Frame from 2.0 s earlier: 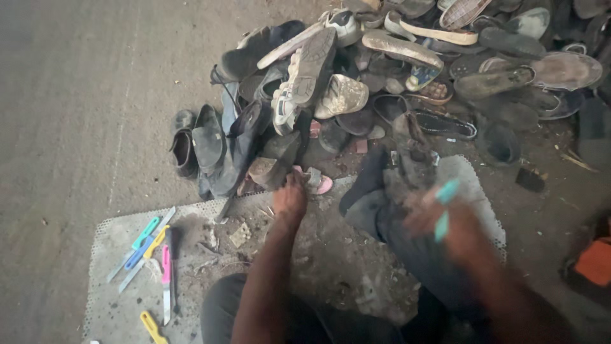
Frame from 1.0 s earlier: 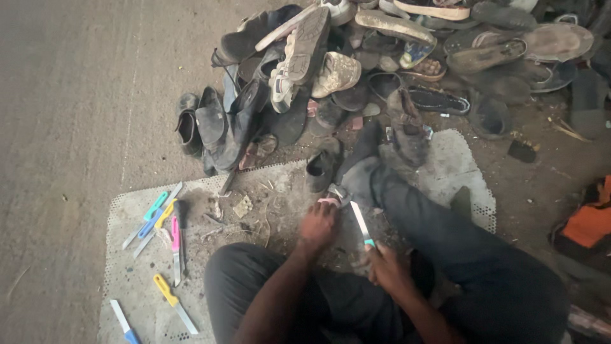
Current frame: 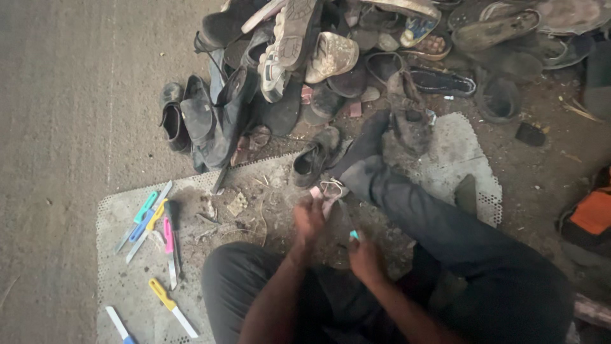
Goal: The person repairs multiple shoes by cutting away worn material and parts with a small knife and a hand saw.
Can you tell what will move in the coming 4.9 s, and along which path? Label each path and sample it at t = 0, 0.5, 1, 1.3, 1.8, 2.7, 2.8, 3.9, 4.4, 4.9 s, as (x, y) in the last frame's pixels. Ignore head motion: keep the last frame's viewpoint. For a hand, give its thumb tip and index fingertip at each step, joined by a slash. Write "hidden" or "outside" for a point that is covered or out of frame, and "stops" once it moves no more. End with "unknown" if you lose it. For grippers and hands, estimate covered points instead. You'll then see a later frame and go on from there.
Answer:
teal-handled knife: (351, 229) hidden hidden hidden hidden hidden hidden (337, 247) stops
small pink sandal: (327, 194) (337, 217) (333, 232) (330, 238) (327, 224) (323, 197) (328, 195) (289, 192) (289, 192) (306, 193)
black-handled thin metal tool: (176, 227) (176, 227) (176, 227) (176, 227) (176, 227) (308, 189) (324, 190) (333, 257) (331, 259) (332, 267)
left hand: (321, 197)/(324, 198) (342, 247)/(339, 248) (322, 228)/(315, 226) (322, 226)/(320, 218) (326, 213)/(322, 205) (311, 202)/(306, 199) (314, 206)/(310, 202) (273, 190)/(294, 185) (271, 189)/(294, 183) (293, 196)/(311, 191)
right hand: (351, 239)/(356, 236) (355, 213)/(351, 211) (347, 213)/(340, 211) (340, 214)/(335, 217) (206, 220)/(192, 219) (308, 211)/(314, 198) (319, 214)/(326, 202) (339, 270)/(335, 251) (342, 276)/(338, 258) (343, 281)/(339, 264)

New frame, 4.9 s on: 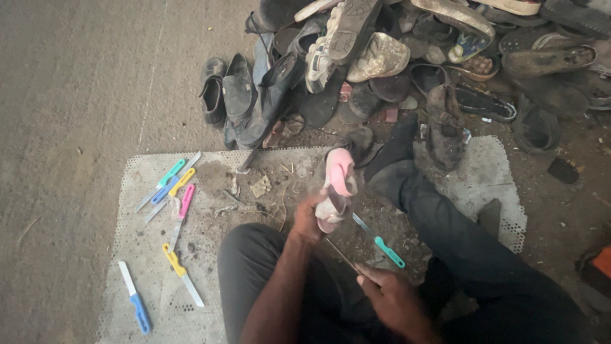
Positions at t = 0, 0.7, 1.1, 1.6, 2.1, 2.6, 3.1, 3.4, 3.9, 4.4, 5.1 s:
small pink sandal: (335, 189) (325, 187) (333, 189) (315, 187) (331, 191) (340, 194) (384, 221) (477, 254) hidden hidden hidden
small whitish sandal sole: hidden hidden hidden hidden hidden hidden (339, 195) (322, 177) (356, 260) hidden hidden
black-handled thin metal tool: (350, 264) (353, 263) (351, 267) (345, 260) (359, 234) (305, 222) (255, 211) stops
small dark olive lace-up shoe: (356, 145) (356, 145) (356, 145) (356, 145) (356, 145) (356, 145) (356, 145) (356, 145) (356, 145) (349, 157) (336, 166)
left hand: (323, 190)/(339, 188) (310, 185)/(333, 183) (321, 190)/(335, 195) (304, 184)/(318, 184) (324, 191)/(340, 190) (338, 197)/(348, 212) (328, 193)/(312, 200) (315, 186)/(320, 195) (351, 246)/(357, 235) (337, 183)/(332, 177) (321, 188)/(321, 184)
right hand: (360, 279)/(357, 263) (362, 280)/(358, 264) (356, 281)/(354, 265) (347, 278)/(348, 261) (357, 246)/(357, 230) (357, 239)/(367, 211) (397, 232)/(393, 225) (442, 259)/(434, 251) (387, 238)/(381, 235) (429, 227)/(434, 221) (378, 255)/(379, 248)

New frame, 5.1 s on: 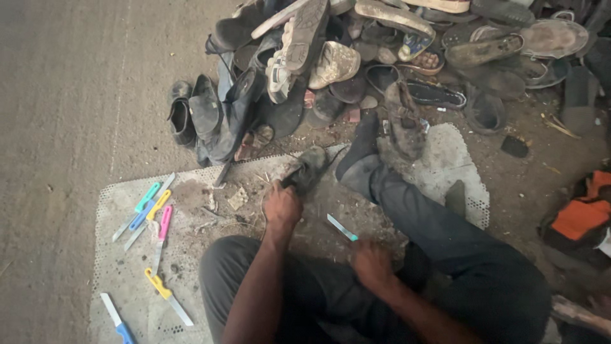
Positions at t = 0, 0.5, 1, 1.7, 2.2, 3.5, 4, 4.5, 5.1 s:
teal-handled knife: (347, 233) (347, 233) (342, 231) hidden hidden hidden (375, 243) (384, 235) (399, 250)
small dark olive lace-up shoe: (305, 172) (310, 175) (319, 179) (324, 190) (326, 189) (346, 203) (361, 202) (371, 200) (371, 210)
left hand: (295, 196)/(294, 192) (301, 197)/(300, 193) (306, 201)/(307, 199) (319, 211)/(317, 205) (316, 214)/(316, 208) (333, 219)/(331, 215) (347, 236)/(344, 224) (343, 216)/(343, 218) (352, 226)/(362, 218)
right hand: (357, 254)/(358, 247) (304, 246)/(304, 237) (356, 238)/(362, 236) (331, 214)/(333, 215) (335, 221)/(336, 219) (344, 246)/(343, 240) (343, 253)/(346, 246) (345, 253)/(341, 253) (355, 250)/(349, 249)

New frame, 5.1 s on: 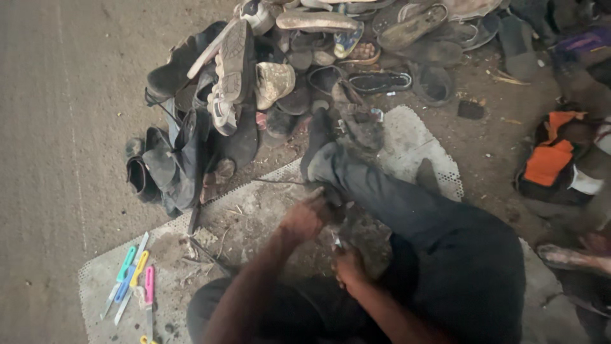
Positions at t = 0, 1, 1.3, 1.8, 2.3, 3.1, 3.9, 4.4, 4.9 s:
teal-handled knife: (338, 244) (333, 243) (331, 243) (320, 251) hidden hidden (340, 280) (344, 276) (331, 275)
small dark olive lace-up shoe: (330, 206) (295, 222) (296, 219) (292, 208) (311, 212) (301, 208) (309, 215) (310, 218) (312, 222)
left hand: (324, 225)/(332, 214) (315, 199)/(310, 204) (307, 204)/(309, 206) (299, 210)/(295, 202) (307, 213)/(294, 203) (300, 205)/(289, 202) (300, 204)/(292, 205) (294, 210)/(301, 211) (287, 218)/(296, 219)
right hand: (335, 247)/(331, 247) (330, 227)/(328, 222) (331, 238)/(330, 234) (323, 263)/(324, 260) (336, 251)/(335, 246) (332, 250)/(329, 255) (337, 278)/(338, 273) (341, 280)/(344, 272) (327, 283)/(331, 274)

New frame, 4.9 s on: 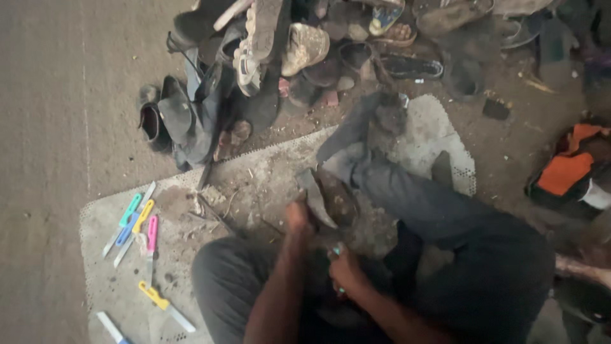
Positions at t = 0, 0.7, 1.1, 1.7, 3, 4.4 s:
teal-handled knife: (337, 251) hidden hidden hidden (362, 209) (353, 211)
small dark olive lace-up shoe: (326, 198) (314, 200) (301, 204) (289, 210) (285, 198) hidden
left hand: (301, 190)/(310, 192) (319, 191)/(318, 177) (311, 190)/(304, 191) (306, 196)/(301, 189) (284, 173)/(280, 179) (416, 215)/(418, 186)
right hand: (333, 259)/(337, 250) (331, 255)/(325, 239) (336, 198)/(332, 185) (337, 210)/(337, 207) (368, 219)/(366, 209) (358, 220)/(353, 209)

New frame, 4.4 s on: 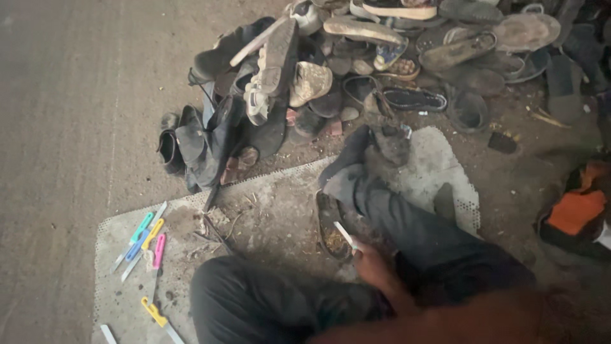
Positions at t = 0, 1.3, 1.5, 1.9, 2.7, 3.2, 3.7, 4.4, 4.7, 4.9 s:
teal-handled knife: (350, 242) (452, 104) (338, 221) (306, 227) stops
black shoe with tan sole: (222, 137) (223, 135) (229, 130) (255, 189) (289, 203) (289, 205) (281, 210) (243, 185) (249, 188) (253, 189)
left hand: (407, 249)/(409, 221) (226, 175)/(215, 164) (229, 167)/(221, 166) (262, 215)/(273, 220) (302, 223)/(310, 223) (304, 228)/(306, 235) (284, 209)/(285, 204) (240, 177)/(249, 175) (231, 176)/(244, 172) (243, 181)/(258, 193)
right hand: (356, 252)/(352, 240) (428, 143)/(430, 142) (352, 239)/(353, 240) (310, 239)/(316, 215) (315, 220)/(311, 209) (316, 199)/(322, 204) (296, 205)/(309, 216) (254, 187)/(254, 201) (264, 188)/(263, 199) (258, 189)/(261, 203)

